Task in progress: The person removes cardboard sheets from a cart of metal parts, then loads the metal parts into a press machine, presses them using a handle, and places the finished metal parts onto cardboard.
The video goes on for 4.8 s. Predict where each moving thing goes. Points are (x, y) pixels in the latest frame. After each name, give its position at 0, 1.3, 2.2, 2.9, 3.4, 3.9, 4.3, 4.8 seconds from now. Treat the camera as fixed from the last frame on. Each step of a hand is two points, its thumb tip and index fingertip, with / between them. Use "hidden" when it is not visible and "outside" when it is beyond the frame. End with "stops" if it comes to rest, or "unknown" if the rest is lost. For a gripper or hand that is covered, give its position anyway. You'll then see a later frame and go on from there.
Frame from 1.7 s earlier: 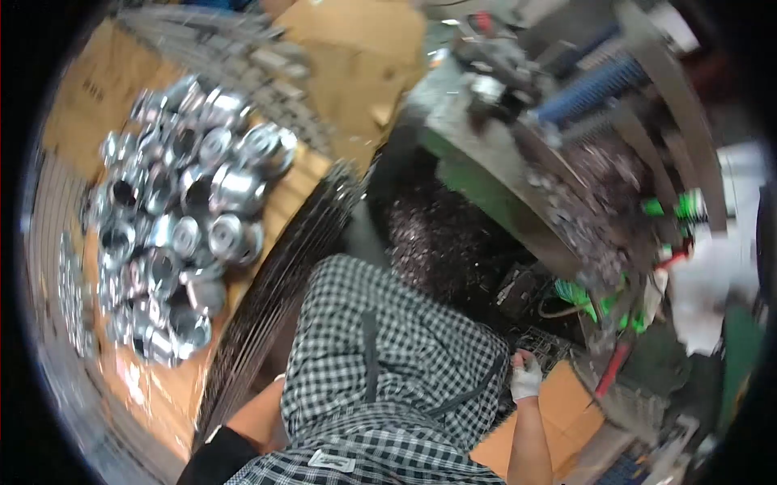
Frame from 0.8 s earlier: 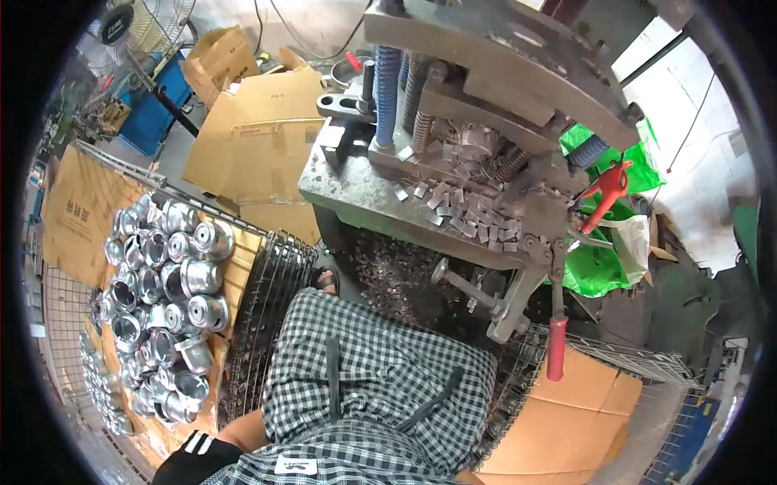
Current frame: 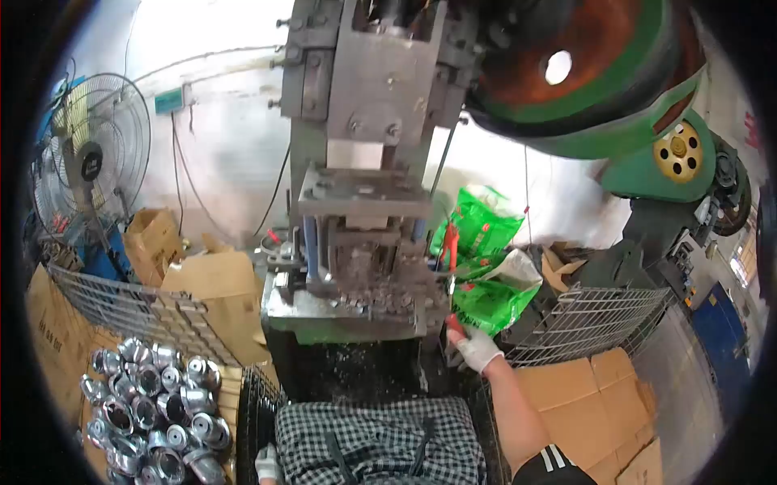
red-handled clamp lever: (455, 327) (321, 329) (487, 348) (490, 353) (490, 350) (485, 352) (485, 343) (482, 342)
left hand: (272, 444)/(271, 446) (282, 483)/outside (251, 168)/(249, 162) (285, 104)/(276, 97) (233, 210)/(225, 204) (275, 246)/(273, 243) (258, 239)/(257, 241) (256, 245)/(254, 244)
right hand: (451, 332)/(454, 327) outside (444, 344)/(447, 333) (440, 339)/(449, 333) (449, 344)/(452, 333) (442, 339)/(443, 333) (440, 340)/(441, 329) (433, 338)/(437, 333)

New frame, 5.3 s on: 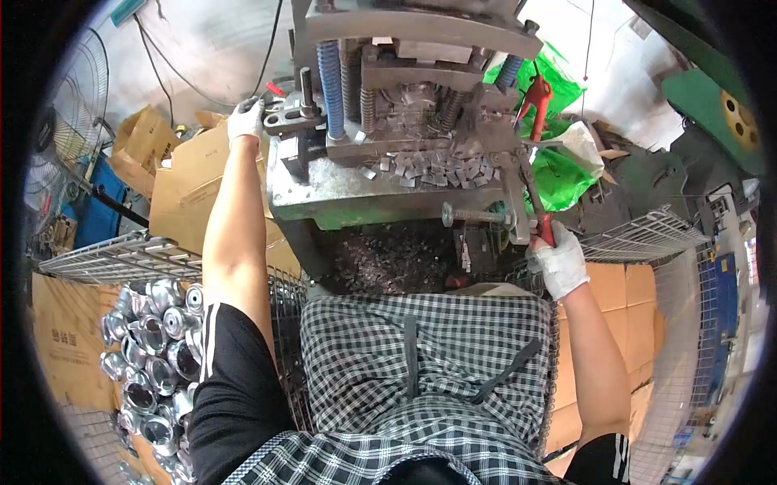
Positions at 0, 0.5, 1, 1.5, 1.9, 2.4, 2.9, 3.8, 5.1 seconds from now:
red-handled clamp lever: (545, 230) (550, 240) (544, 228) (530, 220) (517, 218) (510, 216) (514, 219) (523, 223) (538, 215)
small brush: hidden hidden (250, 93) (276, 109) (311, 132) (435, 104) (411, 103) (352, 131) hidden
left hand: (261, 101)/(258, 98) (265, 104)/(263, 101) (240, 96)/(236, 93) (248, 140)/(242, 129) (313, 149)/(298, 132) (429, 117)/(415, 102) (398, 118)/(388, 103) (322, 160)/(311, 145) (301, 288)/(285, 273)

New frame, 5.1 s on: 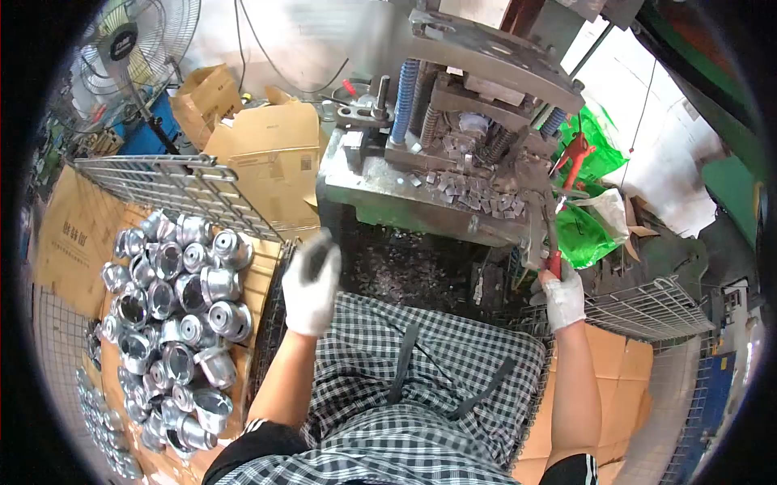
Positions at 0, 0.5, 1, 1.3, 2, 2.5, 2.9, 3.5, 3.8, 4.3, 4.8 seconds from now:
red-handled clamp lever: (554, 264) (556, 267) (559, 266) (554, 256) (554, 262) (555, 261) (554, 262) (558, 267) (584, 201) (580, 196) (580, 194)
shiny metal cup: (212, 409) (212, 409) (213, 409) (215, 412) (381, 208) (453, 155) (471, 137) stops
left hand: (331, 254)/(320, 238) (359, 373)/(348, 352) (227, 420)/(193, 402) (231, 419)/(189, 408) (356, 203)/(391, 202) (438, 141)/(464, 156) (449, 116)/(481, 139) (445, 125)/(467, 143) (341, 314)/(352, 313) (227, 359)/(189, 350) (237, 316)/(207, 292)
right hand: (543, 270)/(543, 259) (552, 264)/(551, 249) (555, 261)/(558, 244) (544, 264)/(544, 258) (542, 267)/(542, 268) (544, 266)/(545, 266) (541, 268)/(542, 265) (554, 267)/(566, 249) (589, 205)/(590, 182) (578, 199)/(583, 175) (584, 196)/(583, 172)

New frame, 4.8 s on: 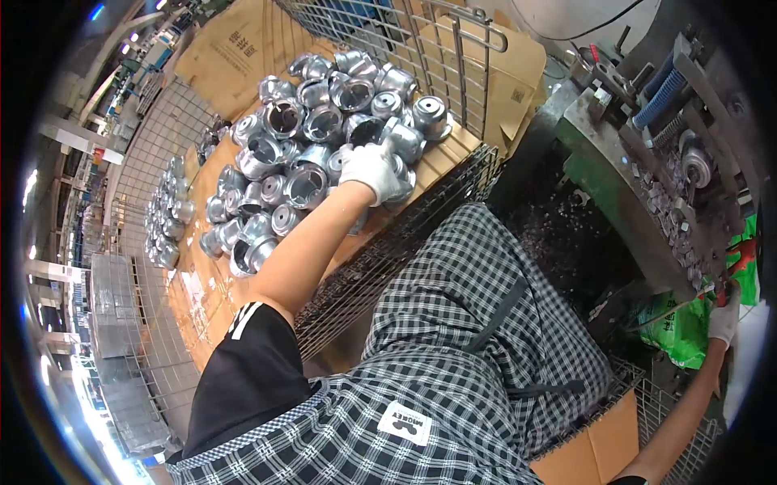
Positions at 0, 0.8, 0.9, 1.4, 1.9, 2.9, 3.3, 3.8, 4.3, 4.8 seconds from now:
red-handled clamp lever: (722, 296) (722, 307) (722, 307) (722, 307) (722, 307) (722, 307) (722, 307) (679, 351) stops
shiny metal cup: (395, 182) (480, 206) (550, 286) (597, 404) (607, 445) (628, 480) stops
shiny metal cup: (404, 139) (404, 139) (404, 139) (404, 139) (405, 142) outside (638, 450) stops
left hand: (406, 176)/(387, 138) (483, 230)/(454, 159) (541, 295)/(532, 221) (524, 264)/(522, 233) (404, 127)/(387, 135) (570, 318)/(567, 297) (579, 257)/(578, 244) (427, 220)/(430, 212) (366, 232)/(344, 206) (365, 211)/(340, 196)
right hand: (723, 300)/(734, 279) (598, 351)/(621, 326) (564, 343)/(584, 311) (512, 320)/(516, 317) (616, 455)/(614, 446) outside/(577, 482) (690, 353)/(705, 346) (698, 350)/(684, 350) (690, 181)/(667, 154) (715, 190)/(692, 155)

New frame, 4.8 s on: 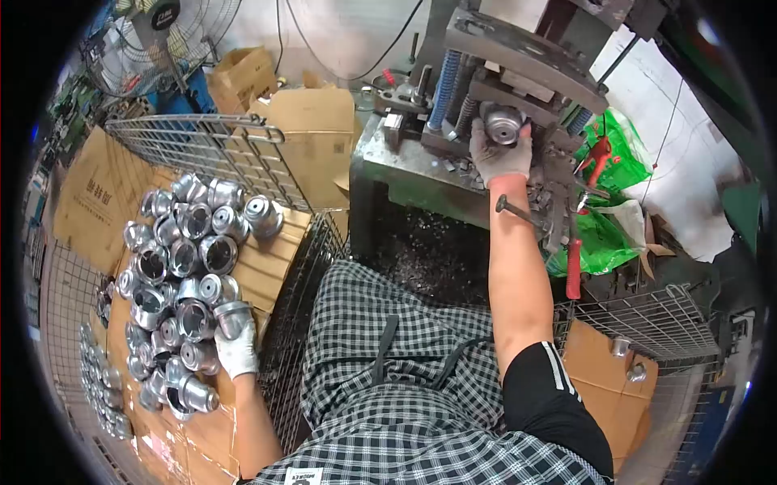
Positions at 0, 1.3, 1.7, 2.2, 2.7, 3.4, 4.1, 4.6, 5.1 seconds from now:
red-handled clamp lever: (573, 269) (573, 269) (571, 256) (579, 258) (592, 200) (597, 196) (566, 268) stops
shiny metal cup: (504, 124) (622, 415) stops
shiny metal cup: (233, 320) (501, 130) (500, 128) (498, 126) (500, 128) (500, 128) (502, 128) (576, 351) (666, 342)
shiny metal cup: (262, 216) (262, 216) (262, 216) (262, 216) (262, 216) (310, 270) (350, 240) (452, 173) (501, 129)
left hand: (251, 324)/(226, 320) (531, 151)/(480, 118) (529, 152)/(480, 131) (517, 147)/(476, 133) (291, 233)/(260, 225) (275, 263)/(303, 253) (320, 229)/(358, 227) (429, 156)/(456, 167) (489, 109)/(501, 118)
right hand: (533, 129)/(497, 117) (604, 343)/(618, 333) (553, 270)/(582, 247) (587, 250)/(604, 240) (602, 187)/(598, 184) (595, 195)/(597, 192) (528, 128)/(491, 114) (582, 359)/(569, 349) (590, 277)/(610, 258)

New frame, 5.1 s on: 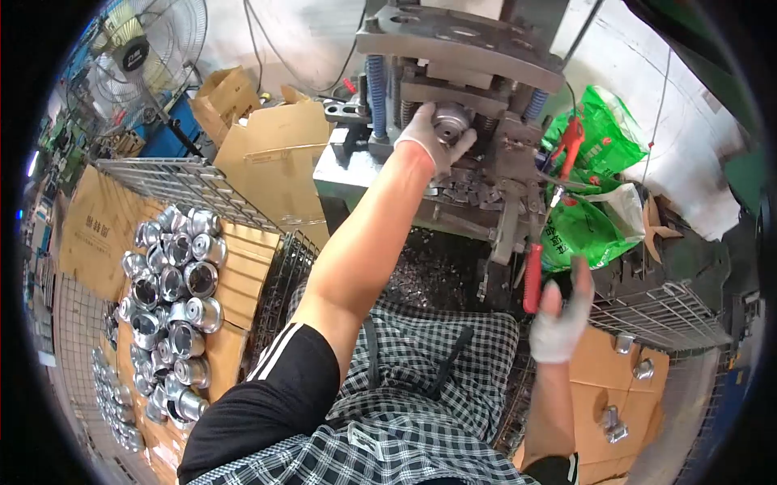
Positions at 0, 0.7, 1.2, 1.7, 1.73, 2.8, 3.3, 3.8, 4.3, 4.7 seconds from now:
red-handled clamp lever: (532, 278) (581, 196) (589, 189) (574, 268) (573, 268) (552, 274) (558, 274) (587, 205) (585, 193) (582, 190)
shiny metal cup: (200, 279) (192, 276) (203, 270) (252, 251) (257, 250) (451, 129) stops
shiny metal cup: (203, 313) (203, 313) (203, 313) (203, 313) (203, 313) (203, 313) (203, 313) (203, 313) (211, 313) (220, 311)
left hand: (433, 105)/(451, 112) (193, 263)/(205, 266) (189, 280)/(193, 267) (209, 266)/(242, 235) (213, 261)/(247, 232) (428, 111)/(451, 129) (449, 109)/(448, 126) (341, 214)/(358, 216) (209, 303)/(188, 295) (227, 316)/(211, 307)
right hand: (559, 290)/(586, 265) (599, 177)/(592, 170) (598, 173)/(594, 169) (574, 277)/(544, 264) (553, 266)/(528, 258) (602, 366)/(599, 358) (541, 269)/(564, 250) (591, 188)/(593, 176) (584, 181)/(585, 171) (585, 176)/(584, 169)

